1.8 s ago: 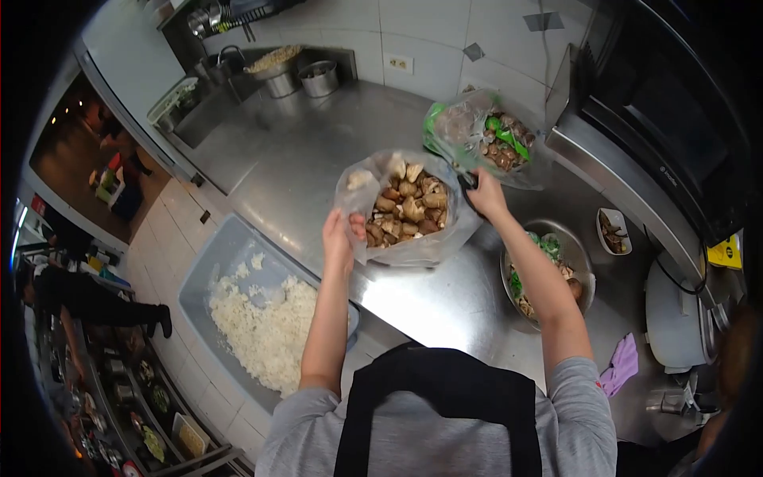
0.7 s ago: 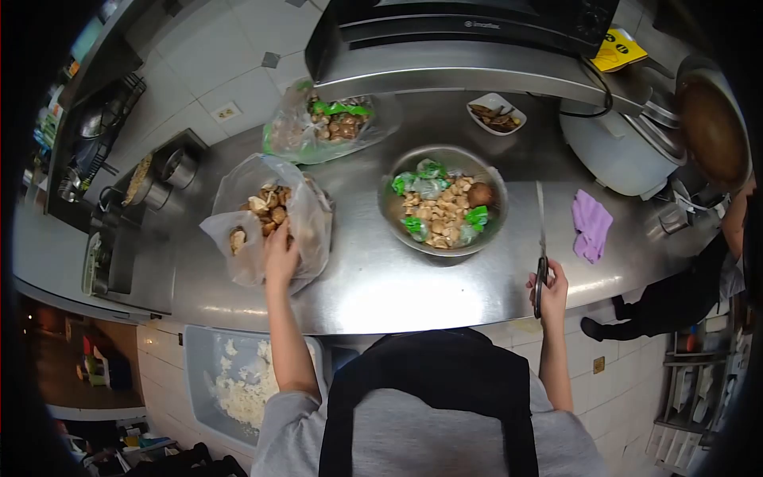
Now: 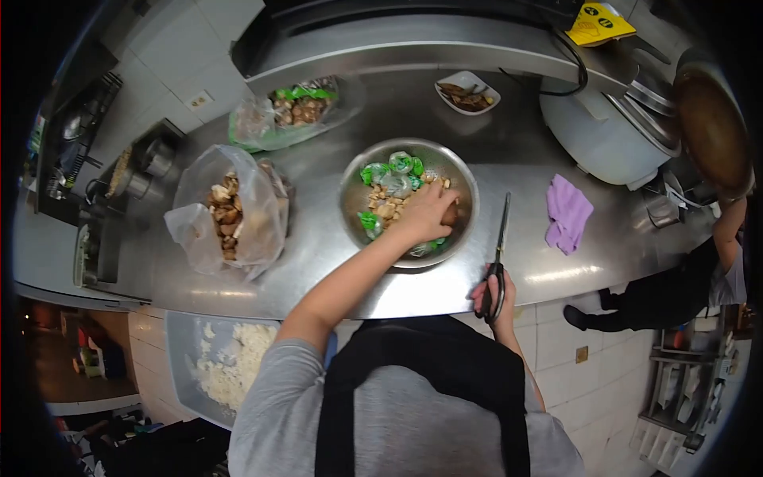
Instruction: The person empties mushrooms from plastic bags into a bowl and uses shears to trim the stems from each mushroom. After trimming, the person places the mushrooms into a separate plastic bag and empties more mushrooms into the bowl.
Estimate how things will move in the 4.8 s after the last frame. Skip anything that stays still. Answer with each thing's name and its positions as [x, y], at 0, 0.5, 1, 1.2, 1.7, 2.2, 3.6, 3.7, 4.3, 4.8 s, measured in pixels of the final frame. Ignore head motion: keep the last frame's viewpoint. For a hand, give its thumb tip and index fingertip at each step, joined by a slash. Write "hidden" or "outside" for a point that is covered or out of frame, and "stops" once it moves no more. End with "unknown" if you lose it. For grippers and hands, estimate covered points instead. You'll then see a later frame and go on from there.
black-handled kitchen shears: [498, 260] [480, 230] [445, 233] [445, 231] [453, 225] [448, 245] [455, 245] [455, 245] [453, 241] [448, 252]
large brown mushroom: [451, 212] [397, 166] [403, 169] [403, 170] [403, 181] [388, 189] [423, 190] [423, 190] [421, 192] [393, 208]
left hand: [447, 223]/[452, 192] [380, 161]/[402, 150] [377, 159]/[401, 152] [385, 159]/[403, 152] [386, 170]/[403, 166] [383, 172]/[390, 177] [409, 193]/[403, 179] [411, 196]/[405, 181] [398, 187]/[404, 182] [355, 179]/[399, 176]
right hand: [491, 273]/[486, 265] [466, 265]/[479, 233] [443, 271]/[468, 228] [442, 265]/[469, 221] [457, 251]/[477, 235] [455, 276]/[450, 261] [466, 287]/[462, 251] [466, 287]/[461, 252] [459, 280]/[460, 255] [460, 290]/[461, 259]

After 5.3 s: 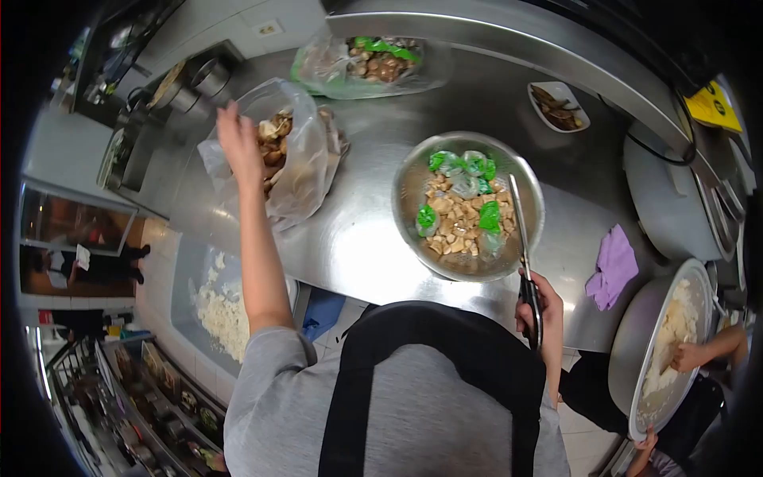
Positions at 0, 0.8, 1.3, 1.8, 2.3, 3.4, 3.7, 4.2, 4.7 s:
black-handled kitchen shears: [526, 262] [553, 268] [548, 264] [546, 264] [550, 267] [539, 240] [552, 260] [515, 269] [489, 268]
stainless steel bowl: [467, 206] [468, 205] [495, 136] stops
small green-trimmed mushroom packet: hidden hidden hidden hidden hidden [433, 224] [464, 225] [453, 205] [448, 203]
left hand: [242, 124]/[235, 109] [457, 234]/[465, 191] [462, 212]/[466, 178] [410, 60]/[402, 50] [393, 21]/[392, 15] [408, 172]/[413, 176] [446, 195]/[452, 200] [463, 183]/[461, 173] [448, 233]/[432, 192]
right hand: [515, 304]/[523, 273] [547, 272]/[542, 272] [544, 269]/[537, 270] [539, 273]/[534, 275] [542, 275]/[538, 276] [519, 255]/[527, 232] [524, 277]/[550, 252] [491, 318]/[503, 274] [474, 309]/[482, 274]

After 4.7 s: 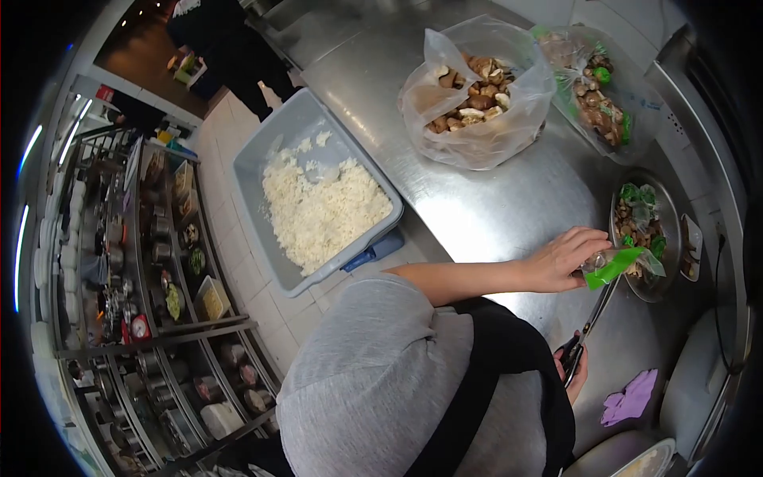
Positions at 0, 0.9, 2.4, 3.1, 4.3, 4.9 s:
black-handled kitchen shears: [588, 330] [627, 473] [614, 346] [614, 360] [629, 345] [624, 345]
small green-trimmed mushroom packet: [610, 262] [594, 269] [612, 286] [609, 291] [617, 324] [621, 319]
left hand: [589, 282]/[609, 244] [604, 238]/[603, 239] [639, 251]/[641, 249] [636, 266]/[638, 258] [620, 320]/[628, 322] [610, 330]/[612, 320]
right hand: [555, 354]/[577, 331] [622, 464]/[633, 455] [612, 376]/[583, 337] [609, 383]/[587, 346] [624, 380]/[604, 332] [632, 382]/[612, 336]

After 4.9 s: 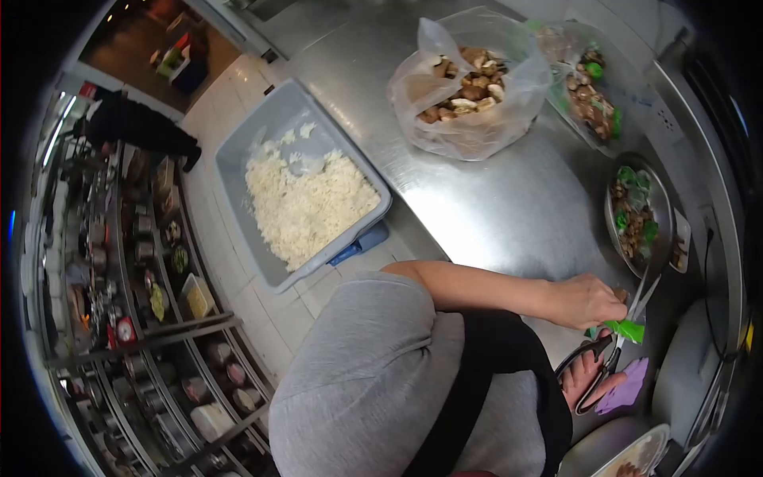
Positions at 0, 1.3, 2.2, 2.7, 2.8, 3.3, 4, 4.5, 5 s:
black-handled kitchen shears: [619, 337] [638, 360] [601, 357] stops
stainless steel bowl: [639, 216] [639, 216] [639, 216] [639, 216] [639, 216] [639, 216] [635, 263] [655, 311] [655, 311]
small green-trimmed mushroom packet: [615, 312] [597, 333] [602, 305] [586, 305] [584, 305] [578, 296] [611, 248] [602, 275] [590, 267]
left hand: [604, 323]/[606, 314] [581, 334]/[589, 337] [621, 291]/[618, 292] [589, 234]/[588, 238] [587, 227]/[587, 231] [574, 190]/[576, 194] [635, 136]/[638, 143] [590, 232]/[616, 199] [551, 258]/[590, 214]
right hand: [627, 374]/[605, 329] [628, 383]/[617, 347] [601, 309]/[607, 307] [584, 338]/[584, 347] [580, 344]/[582, 352] [577, 354]/[577, 360] [577, 297]/[596, 286] [617, 336]/[632, 326] [611, 275]/[614, 276]

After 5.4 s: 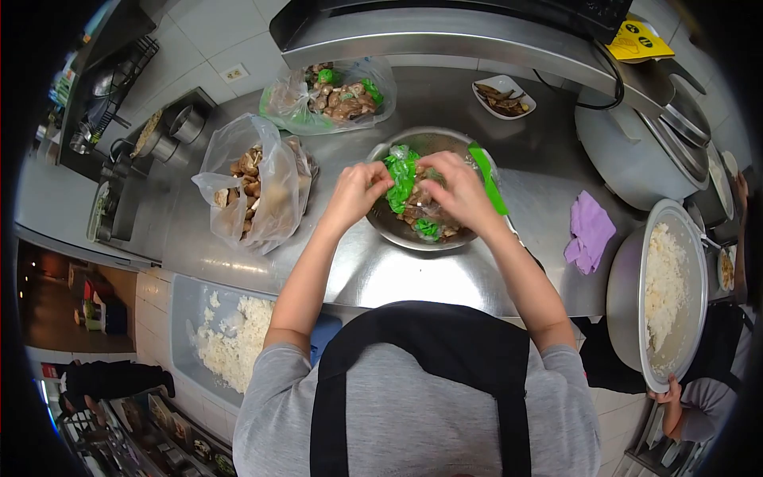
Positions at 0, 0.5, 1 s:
small green-trimmed mushroom packet: [436, 191] [449, 191] [438, 172]
left hand: [390, 184]/[386, 179] [373, 169]/[377, 163] [391, 172]/[396, 142]
right hand: [428, 181]/[428, 163] [396, 219]/[392, 216] [436, 110]/[439, 115]

